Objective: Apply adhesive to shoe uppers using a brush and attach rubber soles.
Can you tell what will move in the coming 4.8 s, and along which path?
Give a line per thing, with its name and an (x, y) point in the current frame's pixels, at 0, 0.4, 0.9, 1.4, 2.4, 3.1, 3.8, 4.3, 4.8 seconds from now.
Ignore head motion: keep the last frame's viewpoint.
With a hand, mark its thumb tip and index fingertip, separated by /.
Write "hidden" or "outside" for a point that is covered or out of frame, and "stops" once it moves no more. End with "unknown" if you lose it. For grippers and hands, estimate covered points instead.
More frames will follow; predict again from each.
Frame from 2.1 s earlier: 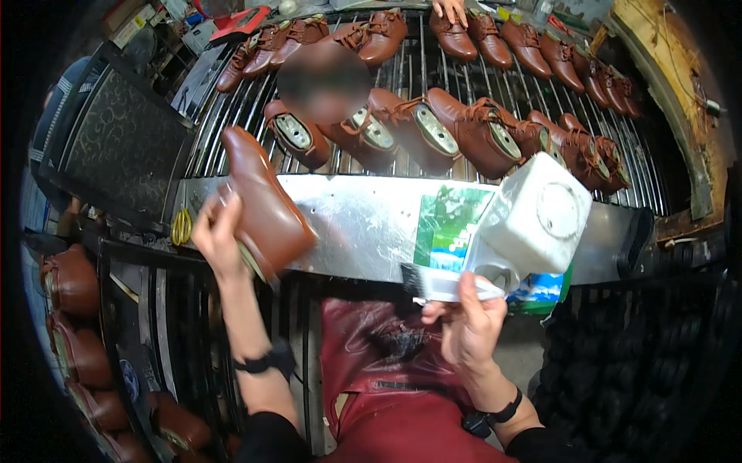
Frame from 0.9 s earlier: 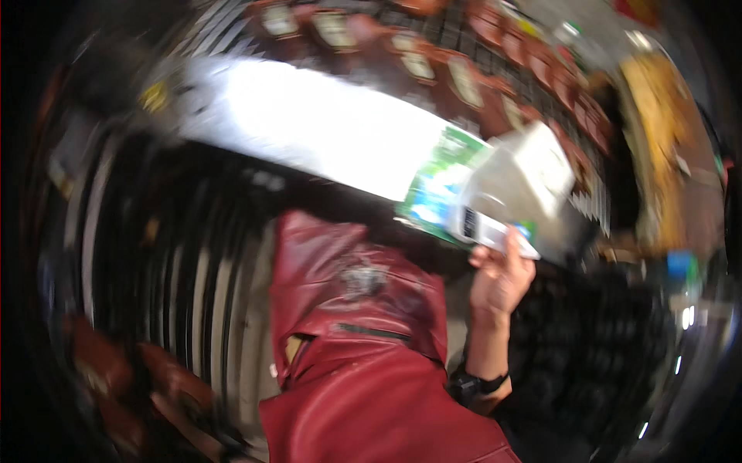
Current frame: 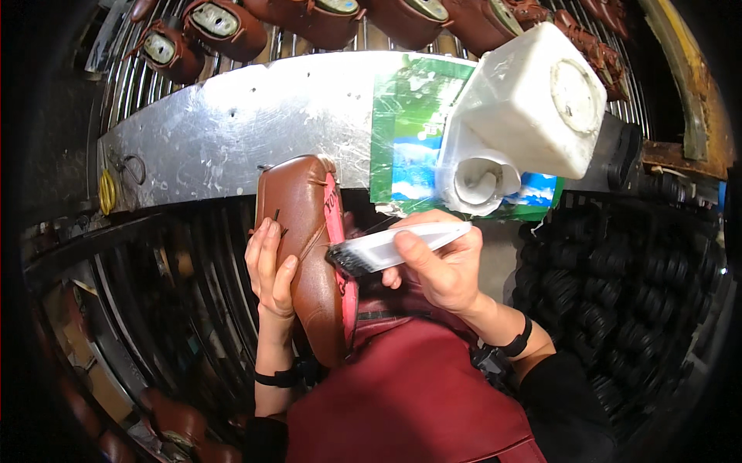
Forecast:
white glue brush: (397, 247) (357, 142) (422, 297) (395, 315) (447, 332) (497, 204) (423, 358) (434, 376) (454, 197)
brown leather shoe upper: (308, 255) (310, 259) (310, 251) (310, 249) (310, 196) (332, 239) (330, 251) (308, 241) (299, 220)
left hand: (295, 256)/(290, 256) (298, 258)/(293, 257) (308, 252)/(292, 245) (307, 251)/(291, 240) (289, 206)/(275, 144) (309, 286)/(295, 219) (290, 269)/(305, 220) (261, 245)/(289, 217) (297, 257)/(303, 212)
right hand: (403, 239)/(393, 231) (347, 129)/(348, 134) (410, 301)/(406, 288) (387, 326)/(382, 314) (435, 342)/(426, 335) (505, 191)/(494, 193) (415, 365)/(418, 352) (419, 388)/(421, 374) (441, 215)/(423, 185)

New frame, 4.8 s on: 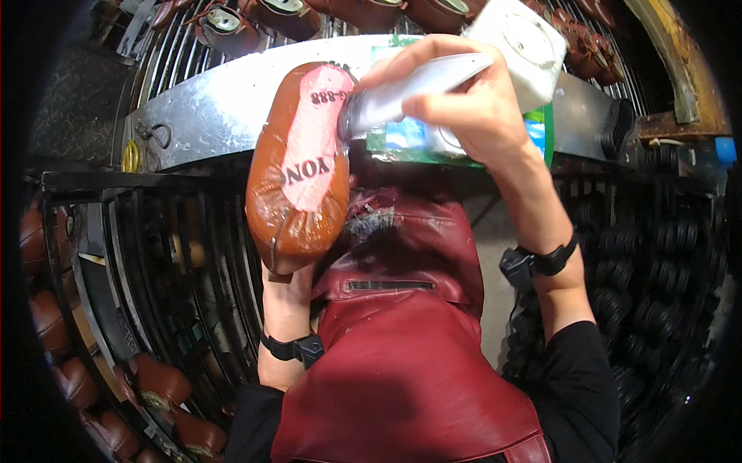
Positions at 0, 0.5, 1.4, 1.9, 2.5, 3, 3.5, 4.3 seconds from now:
white glue brush: (412, 89) (429, 129) (395, 166) (495, 149) (413, 165) (342, 93) (371, 315) (374, 109)
brown leather shoe upper: (301, 168) (172, 78) (188, 58) (196, 49) stops
brown leather shoe upper: hidden hidden hidden (258, 317) (297, 195) (293, 198) (297, 194) (286, 121)
left hand: (293, 179)/(304, 150) (151, 68)/(146, 66) (256, 404)/(259, 412) (253, 337)/(240, 303) (296, 199)/(278, 188) (289, 202)/(281, 190) (297, 186)/(277, 163) (280, 138)/(260, 76)
right hand: (402, 102)/(387, 83) (449, 114)/(435, 128) (410, 145)/(400, 147) (492, 144)/(493, 138) (432, 147)/(418, 152) (337, 83)/(336, 95) (371, 327)/(365, 301) (369, 141)/(350, 97)

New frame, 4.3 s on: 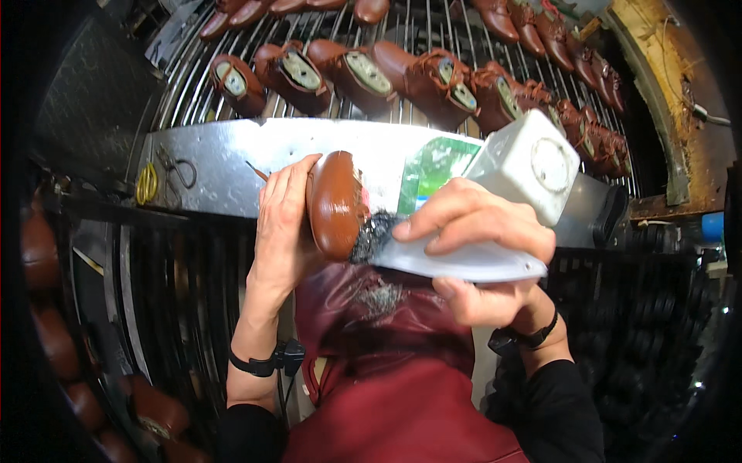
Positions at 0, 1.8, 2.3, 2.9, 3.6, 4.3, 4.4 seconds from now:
white glue brush: (448, 253) (443, 339) (482, 319) (461, 283) hidden hidden hidden
brown leather shoe upper: (337, 205) (355, 264) (335, 253) (325, 250) (186, 105) hidden hidden
left hand: (326, 217)/(320, 157) (314, 262)/(329, 236) (336, 259)/(340, 232) (283, 247)/(290, 222) (209, 67)/(195, 69) (609, 433)/(611, 427) (613, 436)/(613, 432)
right hand: (439, 275)/(432, 242) (442, 344)/(442, 335) (489, 334)/(461, 315) (480, 269)/(467, 265) (524, 326)/(532, 328) (477, 436)/(463, 436) (487, 438)/(472, 439)

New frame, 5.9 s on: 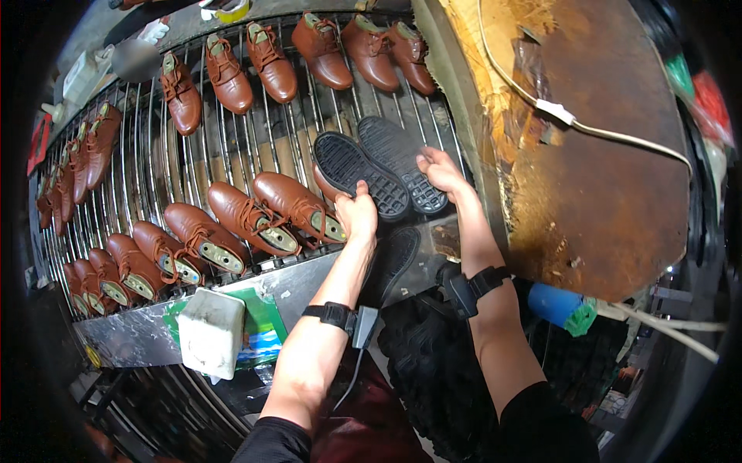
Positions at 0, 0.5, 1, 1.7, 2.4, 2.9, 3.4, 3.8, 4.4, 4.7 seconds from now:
black rubber sole: (361, 175) (370, 173) (379, 171) stops
black rubber sole: hidden (347, 169) (309, 195) stops
black rubber sole: hidden hidden hidden (516, 418) (351, 385) (283, 298) (287, 308) (182, 246) (167, 240) (167, 240)
black rubber sole: hidden hidden hidden hidden hidden (395, 268) (383, 273) (389, 282) (200, 226) (200, 226)
black rubber sole: hidden hidden hidden hidden hidden hidden hidden (281, 332) (281, 332) (285, 301)
left hand: (361, 182)/(354, 197) (249, 202)/(252, 218) (242, 226)/(237, 230) (510, 410)/(506, 401) (353, 412)/(341, 372) (304, 306)/(302, 302) (292, 343)/(274, 344) (177, 284)/(170, 281) (184, 273)/(174, 269) (311, 345)/(275, 322)
right hand: (415, 156)/(419, 148) (375, 166)/(373, 155) (342, 226)/(355, 218) (519, 444)/(515, 439) (419, 425)/(411, 399) (397, 275)/(397, 273) (356, 279)/(391, 288) (381, 290)/(394, 294) (249, 280)/(255, 240) (360, 279)/(408, 288)

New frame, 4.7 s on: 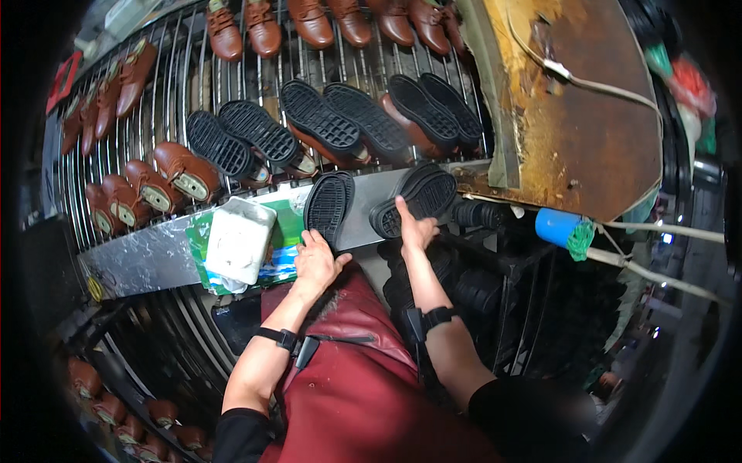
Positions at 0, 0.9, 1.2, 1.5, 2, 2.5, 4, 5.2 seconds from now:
brown leather shoe upper: hidden hidden hidden hidden hidden hidden (165, 413) (190, 307)
black rubber sole: (328, 210) (150, 172) (149, 176) (149, 176) (149, 176) (149, 176) hidden hidden
black rubber sole: (414, 201) (168, 149) (176, 158) (176, 158) (176, 158) (176, 158) hidden hidden
black rubber sole: hidden (345, 202) (345, 202) (338, 204) (290, 226) (106, 192) hidden hidden
black rubber sole: hidden (399, 198) (399, 198) (416, 200) (391, 198) (107, 194) hidden hidden
left hand: (343, 257)/(314, 230) (145, 181)/(146, 183) (169, 198)/(151, 189) (342, 251)/(320, 216) (238, 259)/(226, 244) (95, 202)/(97, 199) (165, 425)/(154, 424) (184, 308)/(179, 305)
right hand: (396, 202)/(434, 221) (180, 187)/(191, 135) (255, 200)/(274, 170) (404, 204)/(431, 224) (370, 255)/(396, 223) (117, 216)/(123, 179) (219, 339)/(222, 339) (225, 308)/(225, 304)

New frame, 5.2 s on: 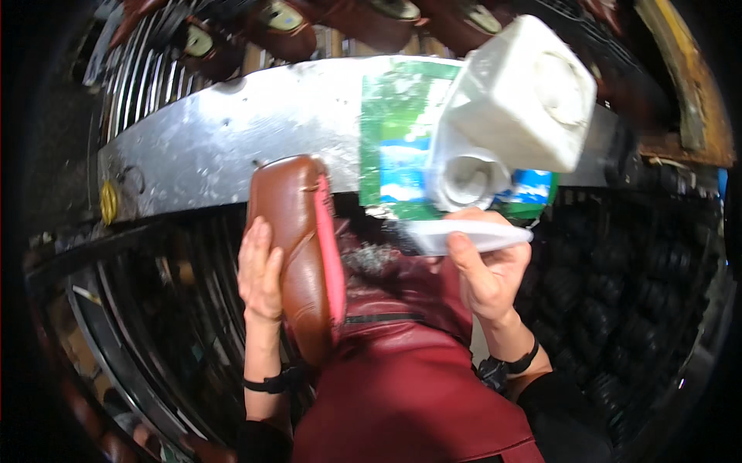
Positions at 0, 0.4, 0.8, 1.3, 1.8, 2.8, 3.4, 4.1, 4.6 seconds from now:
white glue brush: (458, 236) (362, 206) (359, 168) (373, 372) (405, 372) (498, 189) (473, 188) (417, 365) (436, 387)
brown leather shoe upper: (297, 252) (291, 256) (292, 257) (295, 264) (304, 264) (240, 111) (328, 259) (298, 248) (281, 244)
left hand: (278, 255)/(273, 243) (275, 262)/(271, 253) (278, 258)/(272, 248) (277, 252)/(268, 236) (282, 247)/(269, 216) (243, 187)/(209, 115) (297, 304)/(286, 244) (253, 253)/(269, 213) (228, 246)/(252, 225)
right hand: (453, 236)/(451, 227) (348, 205)/(344, 200) (345, 171)/(345, 169) (377, 383)/(358, 358) (389, 382)/(388, 365) (501, 183)/(494, 174) (505, 167)/(479, 174) (403, 379)/(403, 362) (431, 395)/(416, 391)

